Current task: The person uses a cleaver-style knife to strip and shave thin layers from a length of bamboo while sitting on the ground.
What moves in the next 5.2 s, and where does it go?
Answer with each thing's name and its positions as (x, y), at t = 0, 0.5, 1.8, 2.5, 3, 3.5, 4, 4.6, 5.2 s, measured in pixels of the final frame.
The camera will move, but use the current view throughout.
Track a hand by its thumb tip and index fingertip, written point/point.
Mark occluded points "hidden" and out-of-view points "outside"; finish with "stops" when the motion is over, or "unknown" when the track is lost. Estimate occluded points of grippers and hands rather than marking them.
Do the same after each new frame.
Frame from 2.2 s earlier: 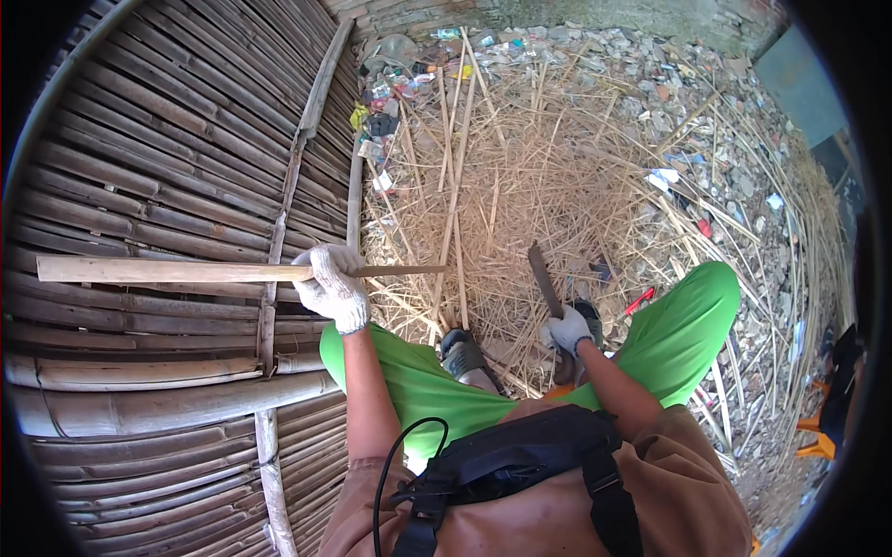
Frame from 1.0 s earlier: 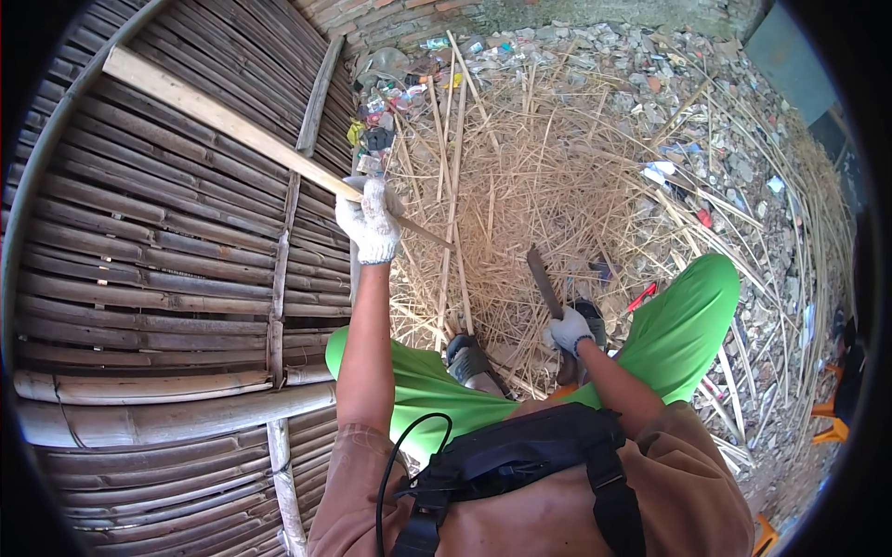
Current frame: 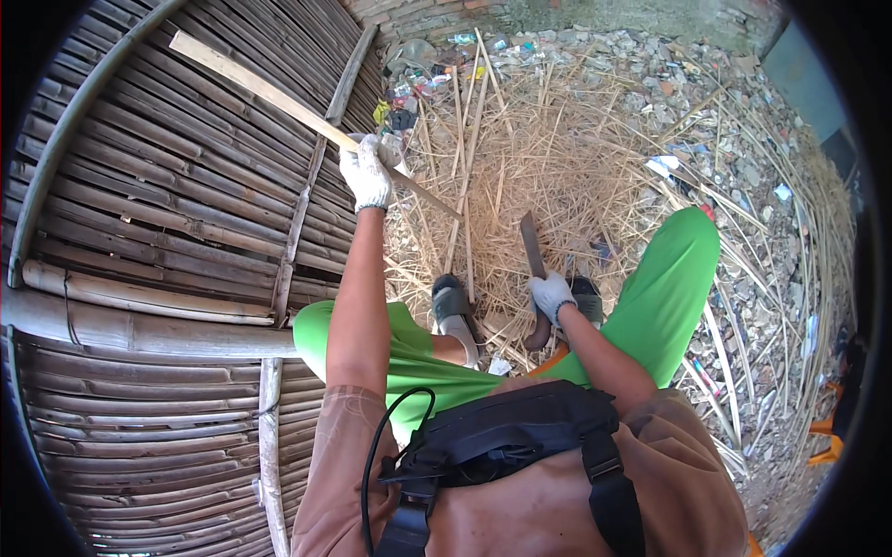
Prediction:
long bamboo strip: (337, 138) (310, 111) (378, 159) (385, 180) (377, 172) (385, 180) (364, 162) (386, 161) (390, 174)
cleaver-style knife: (534, 251) (528, 253) (539, 245) (501, 222) (513, 231) (520, 232) (402, 199) (542, 237) (556, 244)
left hand: (373, 134)/(369, 139) (331, 108)/(330, 107) (274, 125)/(281, 124) (271, 149)/(275, 156) (274, 154)/(279, 154) (280, 168)/(278, 169) (283, 140)/(287, 137) (262, 141)/(285, 127) (275, 145)/(300, 131)
right hand: (535, 279)/(534, 283) (526, 282)/(528, 285) (524, 283)/(537, 267) (522, 264)/(527, 254) (522, 262)/(527, 256) (529, 262)/(533, 255) (450, 254)/(450, 239) (536, 264)/(541, 267) (546, 260)/(550, 257)

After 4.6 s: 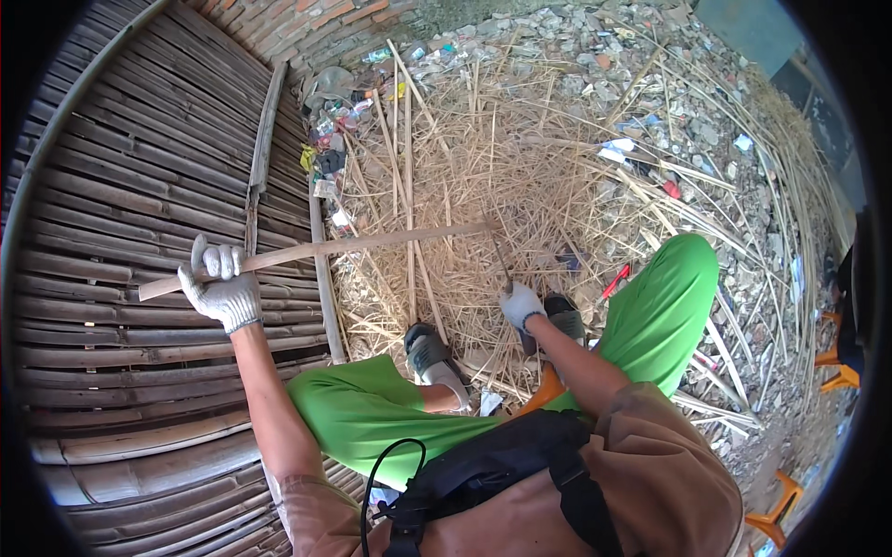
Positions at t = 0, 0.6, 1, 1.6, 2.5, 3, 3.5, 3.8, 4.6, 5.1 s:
long bamboo strip: (315, 249) (322, 267) (323, 271) (321, 272) (234, 339) (237, 337) (236, 342) (236, 344) (205, 243) (222, 269)
cleaver-style knife: (502, 263) (518, 268) (503, 267) (514, 251) (501, 280) stops
left hand: (181, 267)/(199, 243) (194, 273)/(212, 251) (202, 277)/(211, 263) (190, 283)/(193, 275) (124, 352)/(126, 340) (126, 351)/(128, 340) (126, 351)/(129, 335) (124, 354)/(127, 336) (122, 217)/(141, 194) (134, 241)/(140, 223)
right hand: (502, 294)/(508, 294) (511, 289)/(515, 282) (507, 296)/(513, 290) (516, 285)/(523, 283) (513, 318)/(513, 323) stops

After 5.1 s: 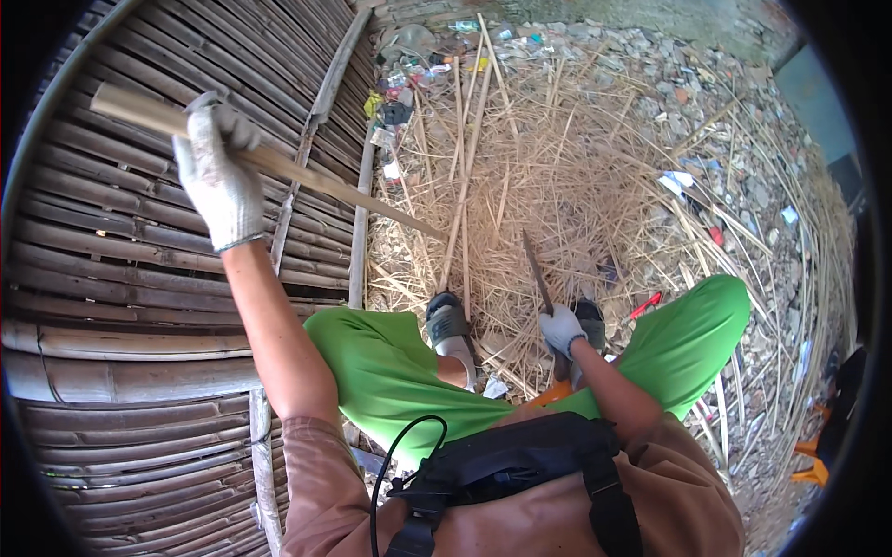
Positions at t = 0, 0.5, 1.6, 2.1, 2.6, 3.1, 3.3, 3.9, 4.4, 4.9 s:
long bamboo strip: (286, 168) (276, 209) (260, 190) (306, 180) (331, 139) (458, 126) (494, 149) (477, 215) (438, 163) (508, 236)
cleaver-style knife: (538, 274) (534, 278) (530, 276) (523, 277) (530, 246) (514, 244) (538, 240) (554, 248) (561, 213) (564, 191)
left hand: (196, 111)/(208, 96) (150, 152)/(160, 148) (162, 146)/(186, 136) (257, 123)/(276, 143) (363, 122)/(380, 135) (470, 105)/(469, 122) (527, 197)/(517, 203) (502, 280)/(504, 279) (447, 253)/(451, 252) (496, 294)/(508, 296)
right hand: (541, 316)/(541, 319) (536, 318)/(538, 322) (535, 319)/(534, 321) (533, 320)/(532, 323) (525, 302)/(532, 296) (512, 322)/(519, 304) (521, 309)/(534, 293) (534, 291)/(535, 292) (561, 278)/(558, 268) (574, 246)/(572, 248)

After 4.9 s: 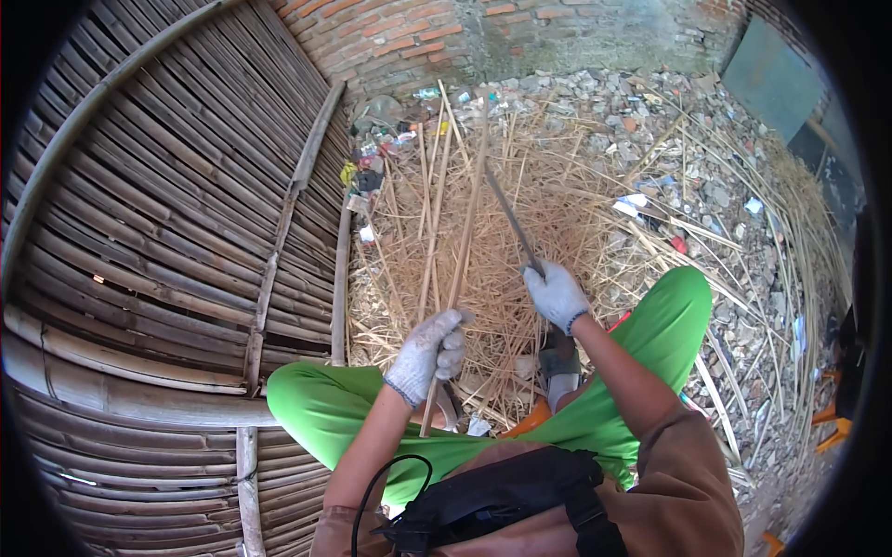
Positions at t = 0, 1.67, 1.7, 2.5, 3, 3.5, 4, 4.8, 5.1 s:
long bamboo strip: (460, 265) (475, 261) (476, 261) (488, 262) (489, 267) (541, 280) (539, 293) (517, 311) (506, 328)
cleaver-style knife: (516, 226) (447, 315) (447, 315) (473, 278) (463, 293) (583, 220) (614, 211) (564, 229) (520, 254)
left hand: (454, 315)/(467, 319) (463, 341)/(461, 345) (464, 340)/(461, 346) (458, 360)/(456, 367) (451, 366)/(450, 362) (473, 384)/(474, 374) (473, 380)/(486, 383) (500, 369)/(507, 368) (508, 350)/(506, 356)
right hand: (531, 273)/(531, 277) (483, 334)/(500, 324) (483, 334)/(500, 324) (505, 307)/(517, 303) (500, 310)/(511, 306) (546, 251)/(547, 263) (574, 233)/(570, 248) (534, 271)/(535, 284) (506, 308)/(516, 319)

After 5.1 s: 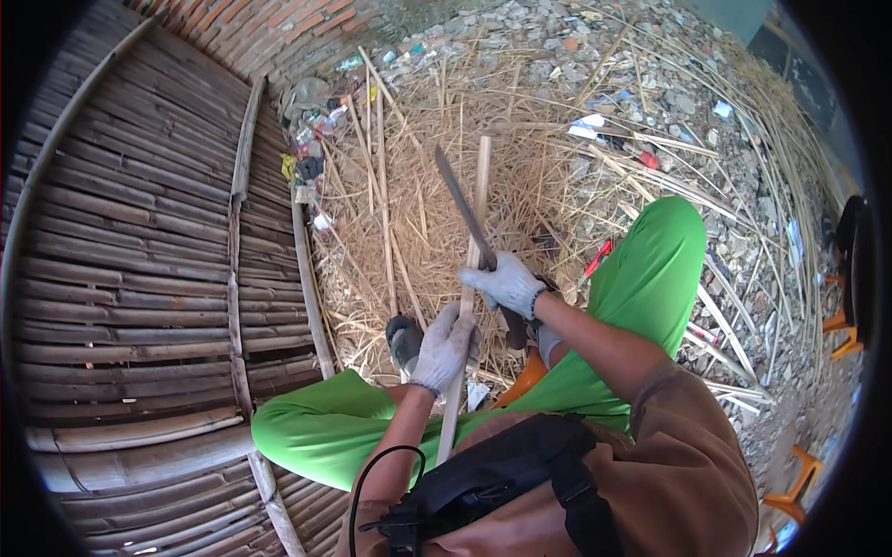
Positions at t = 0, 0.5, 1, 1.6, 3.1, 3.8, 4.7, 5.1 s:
long bamboo strip: (468, 292) (458, 289) (432, 288) (430, 279) (438, 305) (433, 310) stops
cleaver-style knife: (466, 209) (446, 213) (421, 232) (404, 294) (446, 220) (452, 210) (410, 329) (422, 257)
left hand: (475, 317)/(476, 323) (457, 317)/(476, 322) (442, 310)/(448, 308) (438, 319)/(450, 327) (445, 338)/(451, 347) (440, 344)/(447, 350) (432, 330)/(438, 329) (441, 332)/(444, 343)
right hand: (463, 271)/(478, 280) (458, 258)/(468, 268) (458, 268)/(468, 270) (448, 312)/(468, 301) (468, 252)/(489, 256) (470, 247)/(490, 256) (449, 333)/(470, 318) (458, 282)/(478, 280)

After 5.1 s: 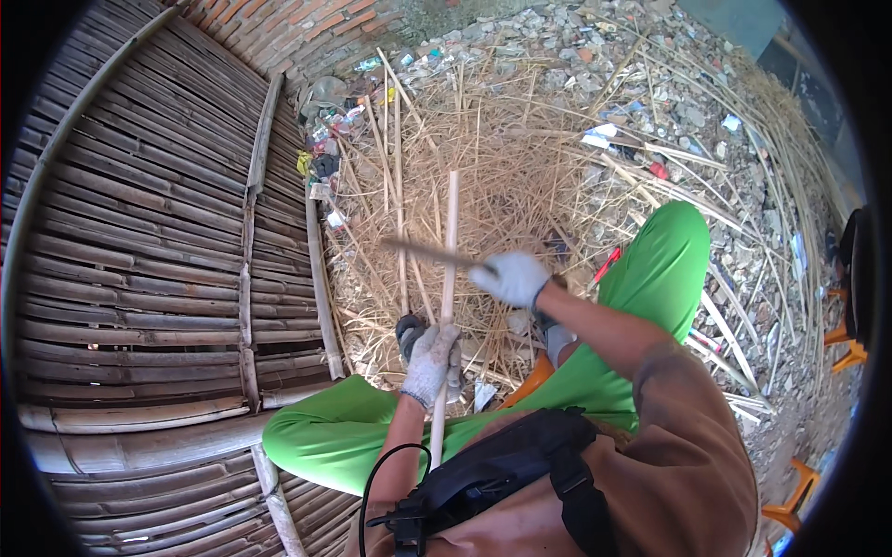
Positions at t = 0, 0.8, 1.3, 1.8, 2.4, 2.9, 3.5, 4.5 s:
cleaver-style knife: (438, 255) (421, 315) (426, 278) (411, 322) (425, 283) (428, 278) (418, 322) (464, 207)
right hand: (473, 280)/(492, 280) (460, 319)/(482, 310) (464, 290)/(481, 293) (453, 329)/(473, 318) (461, 304)/(479, 297) (462, 290)/(486, 287) (456, 325)/(477, 309) (487, 240)/(506, 249)

